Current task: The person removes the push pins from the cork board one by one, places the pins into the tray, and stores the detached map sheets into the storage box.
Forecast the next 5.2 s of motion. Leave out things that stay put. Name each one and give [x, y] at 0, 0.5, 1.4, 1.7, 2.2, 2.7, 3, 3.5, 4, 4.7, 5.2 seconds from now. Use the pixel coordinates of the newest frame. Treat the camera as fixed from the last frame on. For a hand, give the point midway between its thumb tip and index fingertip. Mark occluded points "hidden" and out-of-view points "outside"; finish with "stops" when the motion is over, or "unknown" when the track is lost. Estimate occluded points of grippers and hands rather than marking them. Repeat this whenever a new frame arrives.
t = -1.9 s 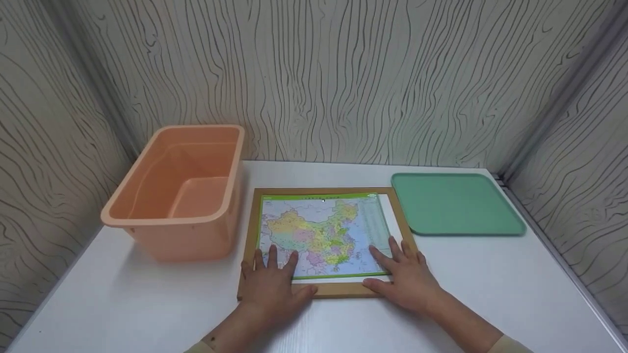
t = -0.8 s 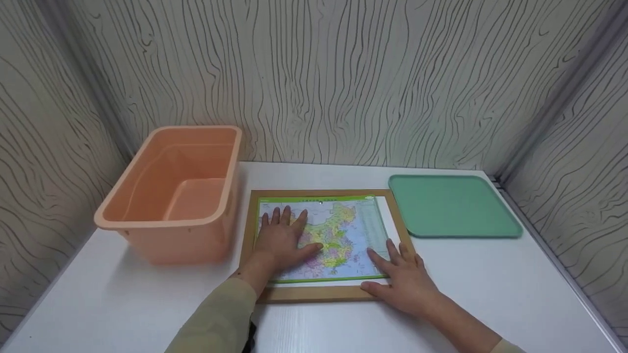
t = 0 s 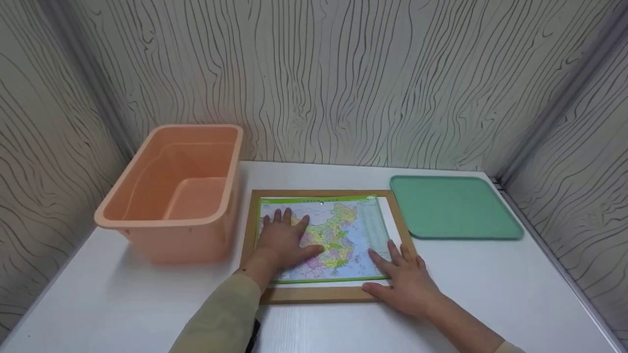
right hand: [374, 276] [373, 261] [358, 197] [346, 193] [335, 198] [330, 204] [329, 207] stops

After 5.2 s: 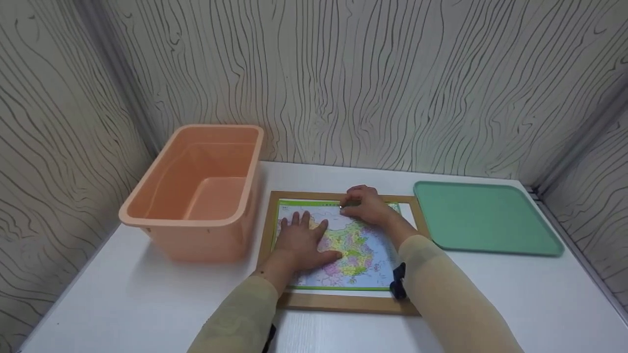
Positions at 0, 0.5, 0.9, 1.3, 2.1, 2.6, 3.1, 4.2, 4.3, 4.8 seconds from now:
small dark push pin: [341, 207] [340, 207] [341, 207] [341, 207] [342, 207] [342, 206] [345, 202] [379, 191] [384, 190] [407, 192]
right hand: [349, 217] [348, 217] [348, 217] [349, 217] [350, 218] [351, 218] [353, 213] [387, 202] [393, 201] [417, 203]

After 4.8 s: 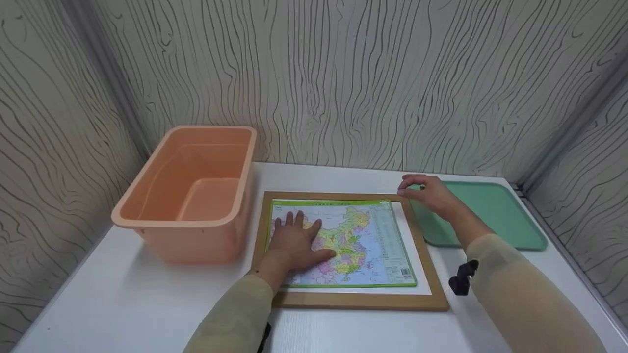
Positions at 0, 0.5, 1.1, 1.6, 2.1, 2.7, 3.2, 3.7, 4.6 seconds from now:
small dark push pin: [398, 190] [414, 197] [427, 207] [431, 213] [430, 219] stops
right hand: [407, 201] [422, 208] [433, 218] [438, 224] [436, 227] [435, 228] [435, 227] [437, 220] [429, 200]

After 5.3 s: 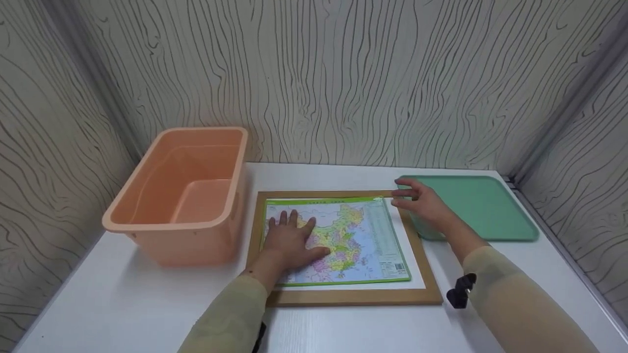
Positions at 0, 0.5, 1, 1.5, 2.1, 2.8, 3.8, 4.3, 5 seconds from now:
right hand: [402, 198] [395, 200] [393, 203] [394, 198] [393, 205] [391, 215] [396, 230] [397, 233] [402, 232]

